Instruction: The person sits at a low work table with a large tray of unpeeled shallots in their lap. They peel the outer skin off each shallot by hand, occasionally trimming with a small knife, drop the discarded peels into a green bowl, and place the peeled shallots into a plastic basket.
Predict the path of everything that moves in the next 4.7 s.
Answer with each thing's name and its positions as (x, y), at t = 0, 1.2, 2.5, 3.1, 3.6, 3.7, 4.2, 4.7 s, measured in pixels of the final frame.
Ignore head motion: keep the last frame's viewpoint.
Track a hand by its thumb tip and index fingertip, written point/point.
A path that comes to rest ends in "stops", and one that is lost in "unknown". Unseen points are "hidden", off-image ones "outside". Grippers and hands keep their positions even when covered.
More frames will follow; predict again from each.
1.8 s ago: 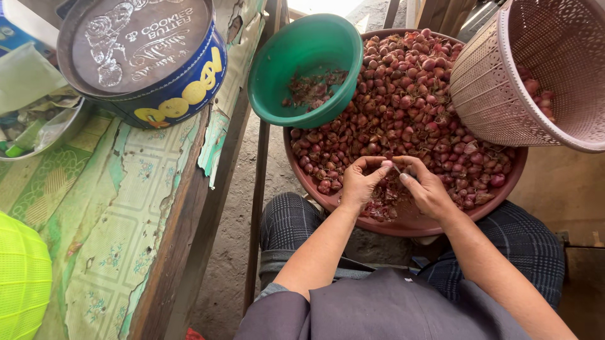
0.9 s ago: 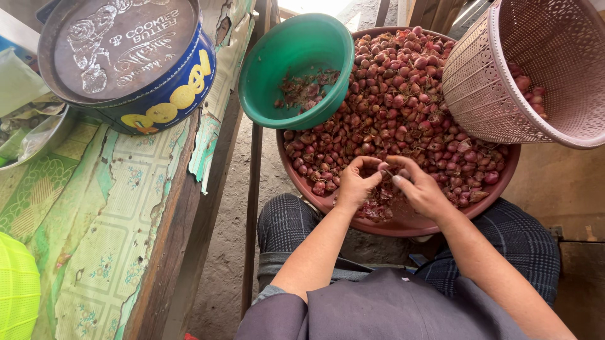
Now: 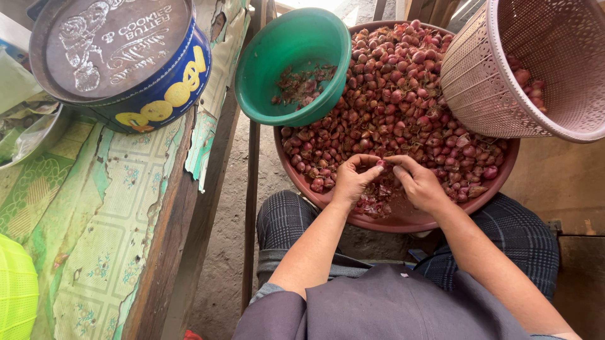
left hand: (380, 167)/(378, 159) (371, 157)/(370, 146) (384, 169)/(381, 163) (381, 163)/(378, 160) (382, 165)/(378, 162) (383, 167)/(379, 163) (388, 173)/(381, 169) (386, 175)/(383, 168)

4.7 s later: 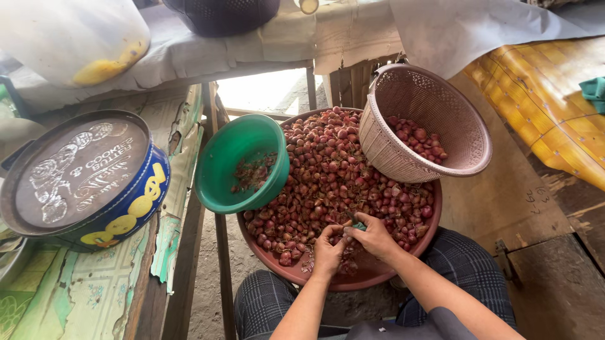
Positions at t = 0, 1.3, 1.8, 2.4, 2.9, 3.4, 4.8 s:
small knife with teal handle: (357, 225) (366, 226) (467, 123) (361, 227) (361, 224) (361, 226) (355, 232)
red shallot: (346, 231) (355, 224) (423, 124) hidden hidden hidden hidden
left hand: (350, 236)/(346, 230) (332, 222)/(352, 211) (340, 237)/(338, 232) (345, 227)/(343, 223) (345, 228)/(344, 220) (345, 225)/(348, 219) (348, 227)/(344, 227)
right hand: (345, 228)/(345, 227) (350, 231)/(350, 217) (444, 111)/(445, 98) (346, 232)/(352, 230) (345, 225)/(347, 226) (348, 234)/(349, 225) (357, 235)/(351, 224)

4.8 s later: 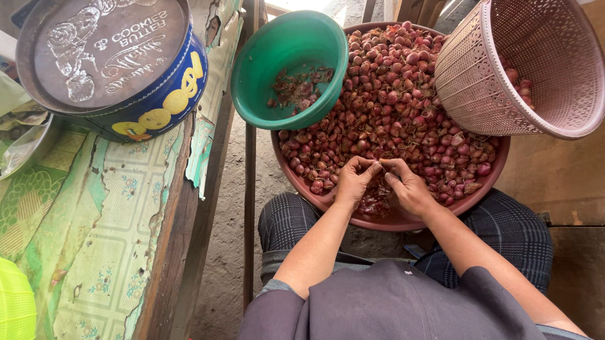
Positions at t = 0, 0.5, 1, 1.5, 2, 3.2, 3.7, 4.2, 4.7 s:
small knife with teal handle: (386, 171) (388, 171) (390, 172) (392, 172) (400, 168) (400, 167) (401, 176) (383, 168) (394, 179)
red shallot: hidden hidden hidden hidden (351, 151) (381, 164) (375, 159) (373, 163) (385, 171)
left hand: (379, 165)/(375, 163) (386, 169)/(382, 165) (374, 158)/(368, 154) (369, 153)/(364, 149) (362, 150)/(354, 148) (377, 165)/(376, 157) (373, 163)/(371, 152) (374, 166)/(370, 159) (385, 174)/(379, 169)
right hand: (387, 175)/(383, 162) (392, 166)/(387, 161) (398, 169)/(390, 155) (379, 176)/(385, 159) (385, 169)/(390, 158) (384, 172)/(387, 163) (398, 162)/(392, 148) (387, 170)/(381, 158) (389, 165)/(384, 160)

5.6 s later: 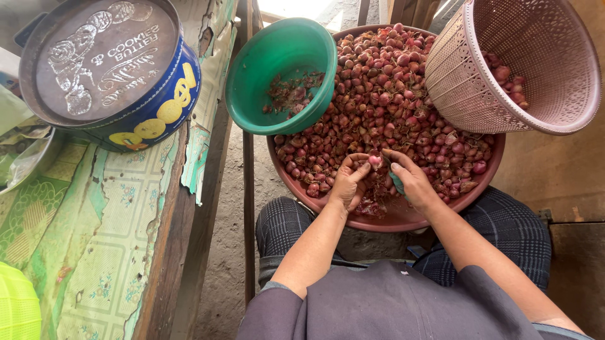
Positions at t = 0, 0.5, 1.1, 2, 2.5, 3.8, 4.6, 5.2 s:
small knife with teal handle: (395, 180) (392, 181) (381, 170) (519, 126) (443, 164) (390, 172) (409, 177) (392, 177)
red shallot: (375, 161) (372, 166) (373, 167) (477, 121) hidden hidden hidden hidden
small red shallot: hidden hidden hidden hidden (394, 178) (382, 162) (364, 161) hidden
left hand: (368, 164)/(365, 157) (368, 163)/(371, 159) (375, 168)/(371, 162) (383, 162)/(381, 150) (393, 181)/(392, 172) (378, 163)/(377, 157) (362, 161)/(361, 155) (376, 176)/(373, 176)
right hand: (394, 166)/(385, 154) (387, 168)/(380, 160) (385, 169)/(378, 161) (482, 127)/(483, 123) (428, 163)/(425, 146) (394, 175)/(392, 159) (407, 164)/(402, 153) (379, 182)/(378, 173)

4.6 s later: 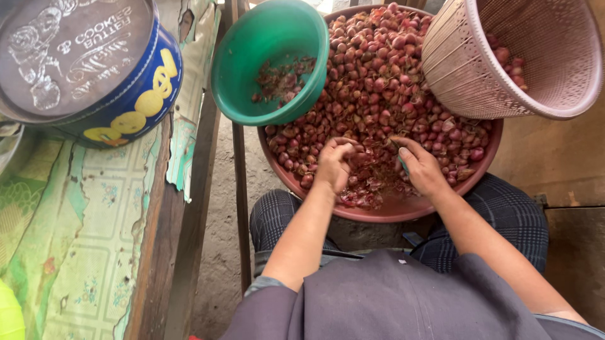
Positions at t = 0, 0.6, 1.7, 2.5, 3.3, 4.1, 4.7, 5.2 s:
small knife with teal handle: (403, 163) (386, 164) (379, 164) (380, 163) (396, 160) (388, 161) stops
small red shallot: hidden (368, 165) (368, 157) (368, 154) (377, 154) (373, 158) (374, 153) (377, 152)
left hand: (356, 148)/(354, 142) (370, 164)/(367, 163) (367, 157)/(363, 149) (365, 156)/(362, 149) (371, 155)/(369, 152) (369, 155)/(366, 155) (375, 157)/(373, 148) (375, 155)/(377, 148)
right hand: (401, 151)/(396, 139) (373, 170)/(372, 161) (382, 163)/(372, 154) (379, 165)/(376, 148) (385, 159)/(383, 149) (374, 163)/(376, 159) (389, 164)/(380, 150) (391, 159)/(382, 147)

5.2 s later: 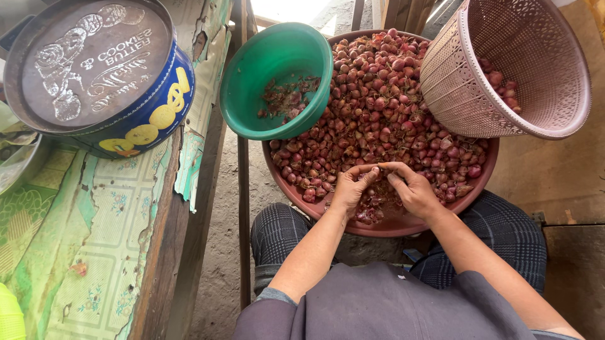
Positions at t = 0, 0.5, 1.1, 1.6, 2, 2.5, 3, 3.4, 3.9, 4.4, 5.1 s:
small knife with teal handle: (390, 176) (390, 178) (390, 180) (568, 88) (433, 166) (394, 177) (389, 181) (397, 188) (393, 186) (389, 178) (396, 190)
small red shallot: (377, 169) (378, 168) (375, 170) (533, 83) hidden hidden hidden hidden hidden hidden hidden
left hand: (376, 172)/(377, 165) (375, 170)/(375, 167) (352, 158)/(377, 157) (345, 157)/(342, 149) (347, 173)/(353, 167) (373, 175)/(374, 170) (369, 167)/(369, 163) (373, 170)/(372, 162) (377, 175)/(372, 163) (379, 174)/(374, 162) (375, 171)/(372, 165)
right hand: (391, 176)/(383, 164) (388, 177)/(382, 165) (376, 186)/(378, 169) (523, 85)/(532, 83) (416, 164)/(419, 149) (378, 182)/(378, 175) (387, 179)/(380, 166) stops

